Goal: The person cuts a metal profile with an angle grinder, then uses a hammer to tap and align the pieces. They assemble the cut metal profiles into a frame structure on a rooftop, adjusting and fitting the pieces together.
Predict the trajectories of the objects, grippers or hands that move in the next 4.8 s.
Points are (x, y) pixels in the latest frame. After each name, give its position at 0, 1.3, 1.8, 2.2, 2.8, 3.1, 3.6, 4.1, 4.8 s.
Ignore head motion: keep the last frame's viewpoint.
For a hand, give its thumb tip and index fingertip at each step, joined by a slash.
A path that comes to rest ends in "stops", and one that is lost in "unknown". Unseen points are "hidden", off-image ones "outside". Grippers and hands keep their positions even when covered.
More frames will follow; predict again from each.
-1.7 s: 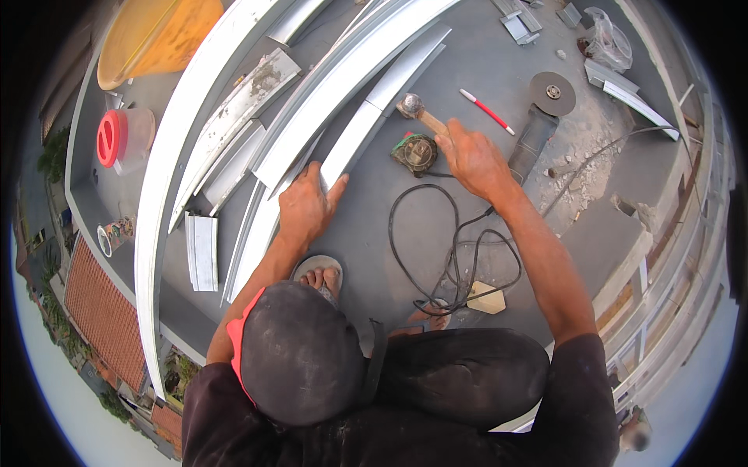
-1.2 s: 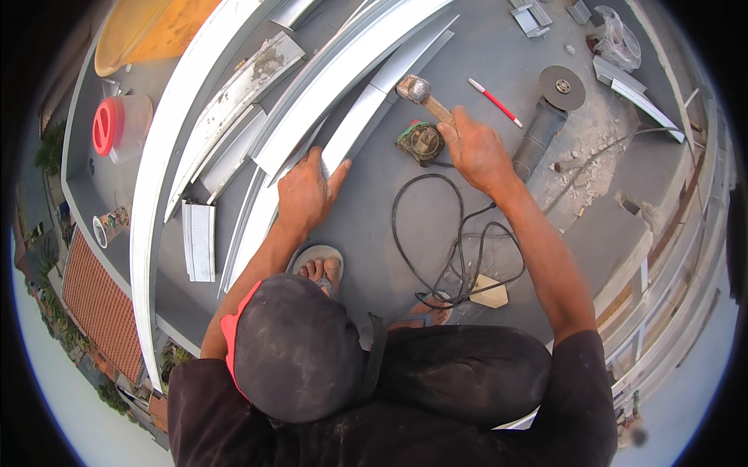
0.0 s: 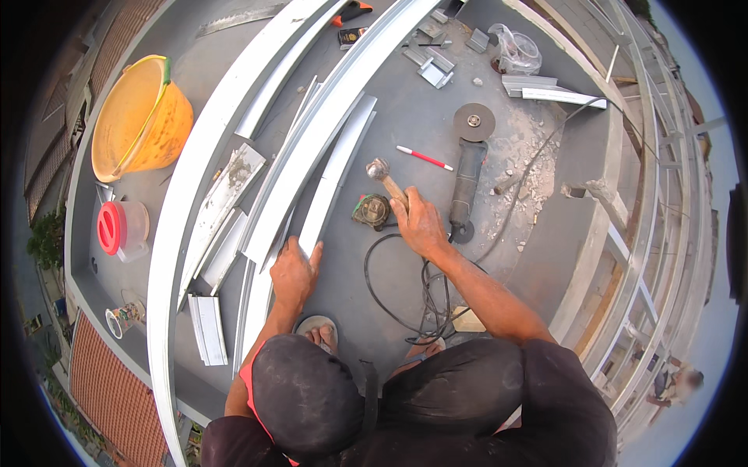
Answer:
wooden-handled hammer: (397, 194) (414, 205) stops
notched metal channel profile: (312, 228) (334, 231) stops
left hand: (321, 245)/(299, 247) (292, 463)/(245, 393) outside/(343, 455) unknown
right hand: (397, 201)/(408, 197) outside unknown

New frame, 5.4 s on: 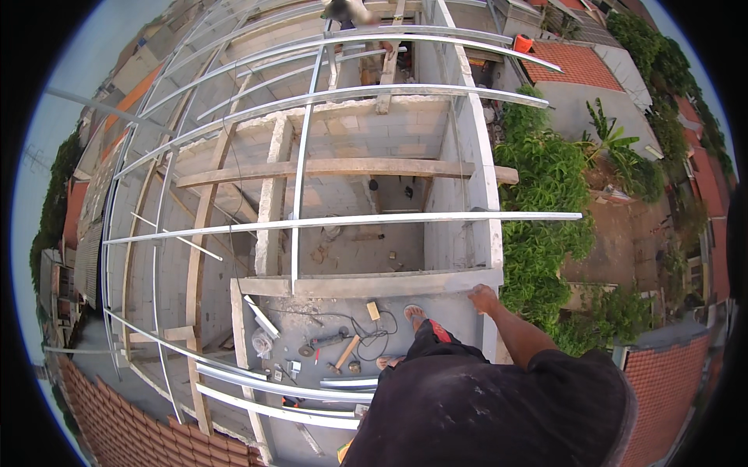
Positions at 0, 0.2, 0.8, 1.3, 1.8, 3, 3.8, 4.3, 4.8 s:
pincers with orange-banded handles: hidden hidden hidden hidden hidden (324, 305) (344, 350) (344, 353) (353, 357)
left hand: (362, 406)/(364, 408) (359, 408)/(362, 410) (355, 421)/(355, 422) (291, 327)/(279, 322) (303, 190)/(309, 195) (316, 310)/(319, 318) (368, 372)/(371, 383) (368, 388)/(372, 391) (359, 385)/(365, 391)
right hand: (469, 296)/(472, 289) (467, 304)/(469, 294) (451, 291)/(452, 291) (387, 124)/(383, 128) (396, 103)/(389, 111) (320, 306)/(315, 301) (355, 349)/(352, 350) (354, 349)/(352, 354) (365, 350)/(359, 358)

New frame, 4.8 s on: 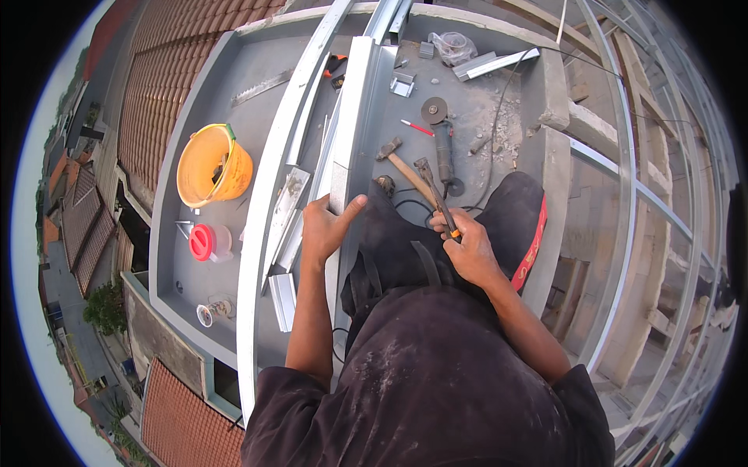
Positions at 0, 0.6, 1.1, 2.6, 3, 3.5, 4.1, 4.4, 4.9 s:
notched metal channel profile: (341, 198) (340, 204) (347, 208) (356, 208) stops
pincers with orange-banded handles: (443, 208) (391, 189) (389, 188) (384, 196) (379, 200) (382, 198) (385, 196) (385, 194) (385, 182)
left hand: (367, 201)/(342, 206) (370, 207)/(349, 187) (375, 212)/(351, 188) (377, 214)/(357, 192) (376, 213)/(357, 193) (373, 215)/(357, 194) (377, 213)/(358, 192) stops
right hand: (453, 242)/(438, 221) (405, 224)/(400, 188) (396, 222)/(399, 188) (386, 222)/(398, 187) (383, 226)/(395, 191) (382, 220)/(396, 189) (383, 217)/(400, 185) (387, 213)/(397, 187) (383, 203)/(402, 168)

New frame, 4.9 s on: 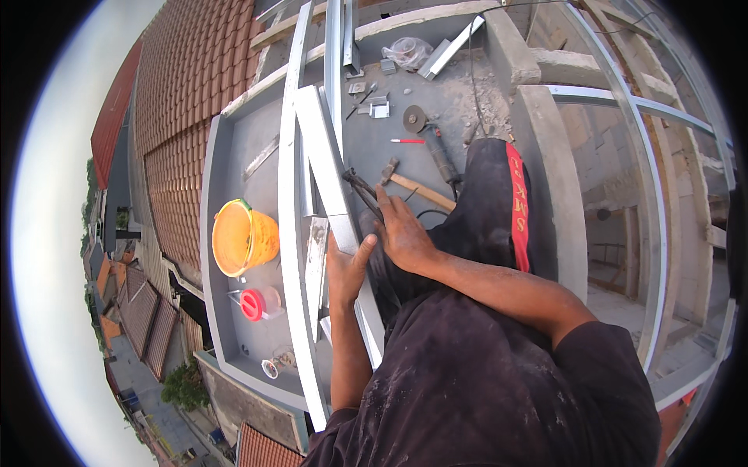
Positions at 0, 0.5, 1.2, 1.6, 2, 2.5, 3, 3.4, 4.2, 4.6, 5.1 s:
pincers with orange-banded handles: (373, 204) (375, 204) (376, 206) (377, 207) (378, 208) (379, 209) (377, 220) (382, 218) (385, 204) (381, 204) (392, 205)
right hand: (378, 224)/(384, 186) (372, 223)/(383, 206) (380, 225)/(385, 192) (379, 223)/(389, 201) (380, 223)/(387, 202) (378, 222)/(389, 211) (383, 235)/(385, 208) (384, 233)/(388, 208) (383, 219)/(387, 188) (381, 219)/(386, 189) (392, 217)/(391, 185)

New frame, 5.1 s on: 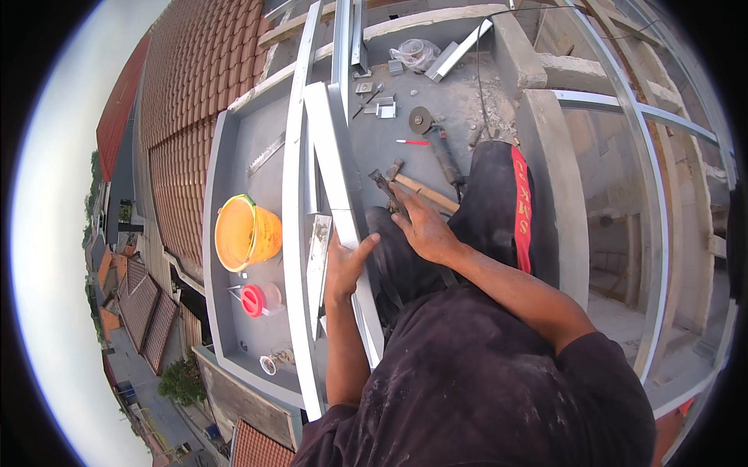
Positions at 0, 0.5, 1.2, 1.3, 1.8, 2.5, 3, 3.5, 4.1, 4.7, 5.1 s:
notched metal channel profile: (348, 233) (353, 228) (358, 225) (362, 222) (359, 226) (359, 227) (357, 226) (357, 229) (361, 225) (359, 233) (365, 225)
pincers with orange-banded handles: (396, 204) (359, 239) (366, 230) (371, 223) (361, 225) (377, 222) (377, 221) (374, 234) (381, 219) (374, 215) (386, 205)
left hand: (378, 236)/(362, 219) (378, 234)/(365, 214) (377, 233)/(356, 216) (377, 230)/(353, 216) (375, 236)/(354, 220) (377, 235)/(351, 222) (375, 234)/(352, 223) (376, 236)/(357, 222) (373, 232)/(345, 225) (375, 240)/(358, 225) (380, 234)/(349, 227)
right hand: (396, 216)/(396, 184) (385, 235)/(379, 198) (385, 229)/(398, 217) (388, 221)/(404, 213) (380, 219)/(388, 210) (381, 219)/(391, 215) (381, 216)/(393, 213) (383, 233)/(388, 221) (393, 217)/(404, 214) (382, 217)/(387, 206) (392, 201)/(403, 198)

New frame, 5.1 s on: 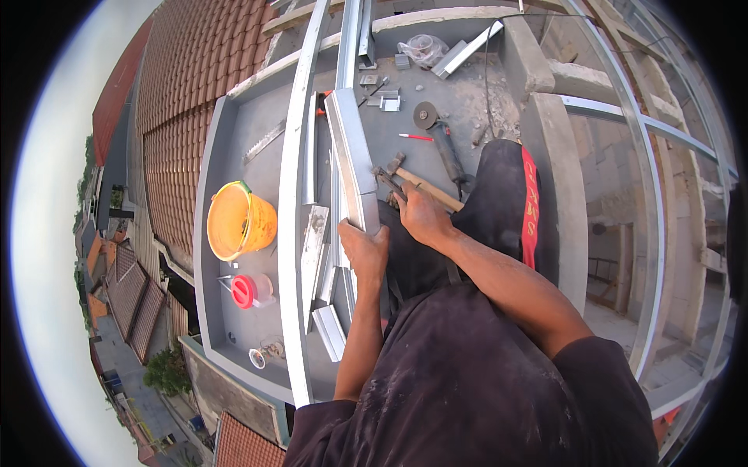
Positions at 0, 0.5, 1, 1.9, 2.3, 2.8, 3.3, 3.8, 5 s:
notched metal channel profile: (366, 219) (348, 230) (354, 236) (384, 234) (389, 232) (412, 238) (419, 238) (416, 240) (116, 78)
pincers with orange-banded handles: (403, 197) (423, 213) (419, 207) stops
left hand: (380, 229)/(350, 221) (368, 239)/(366, 225) (350, 253)/(370, 222) (387, 247)/(390, 235) (374, 246)/(402, 227) (449, 252)/(399, 215) (447, 249)/(405, 219) (412, 274)/(440, 251) unknown
right hand: (396, 196)/(406, 194) (411, 197)/(411, 201) (417, 169)/(427, 170) (427, 112)/(430, 96) (451, 70)/(451, 38) (460, 124)/(447, 100) (468, 142)/(448, 100) (507, 118)/(453, 77) unknown

